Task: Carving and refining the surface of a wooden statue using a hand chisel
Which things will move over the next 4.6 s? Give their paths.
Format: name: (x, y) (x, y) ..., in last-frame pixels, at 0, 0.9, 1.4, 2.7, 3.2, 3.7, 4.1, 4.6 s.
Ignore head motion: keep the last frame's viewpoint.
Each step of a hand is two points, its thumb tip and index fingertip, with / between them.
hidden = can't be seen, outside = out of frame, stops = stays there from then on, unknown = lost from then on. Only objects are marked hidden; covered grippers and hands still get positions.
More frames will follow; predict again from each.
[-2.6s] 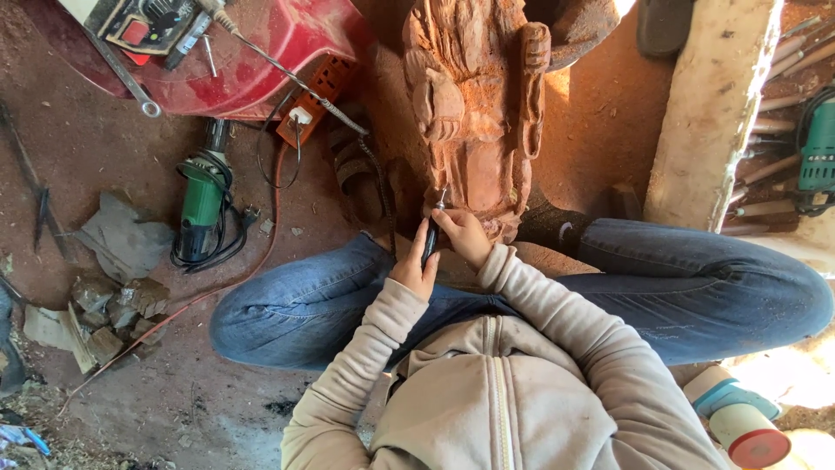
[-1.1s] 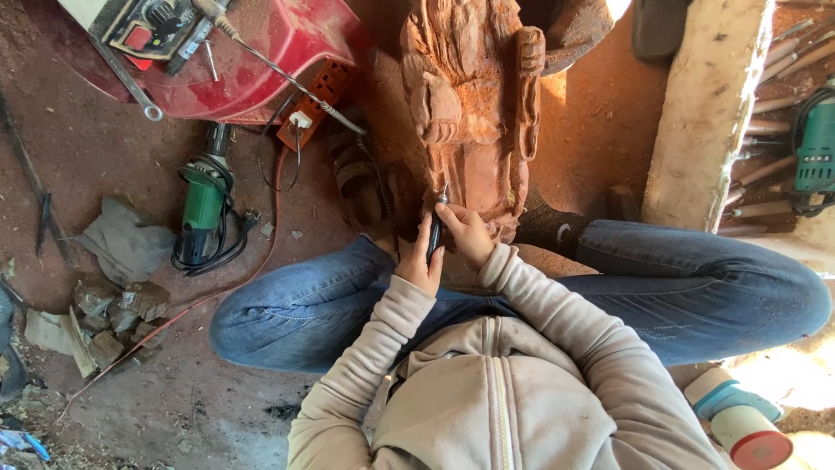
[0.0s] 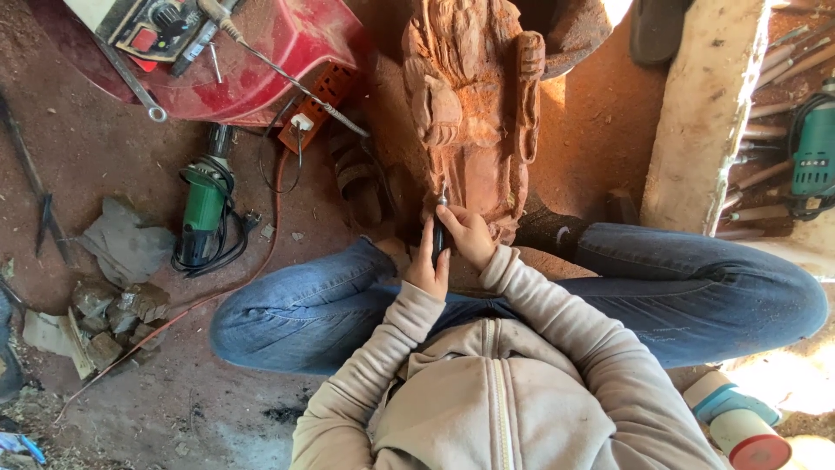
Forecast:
black rotary carving handpiece: (437, 231) (436, 236) (427, 238) (421, 238) (426, 235) stops
left hand: (446, 252)/(430, 223) (444, 255)/(429, 227) (437, 255)/(423, 222) (428, 257)/(418, 225) (436, 253)/(423, 220) stops

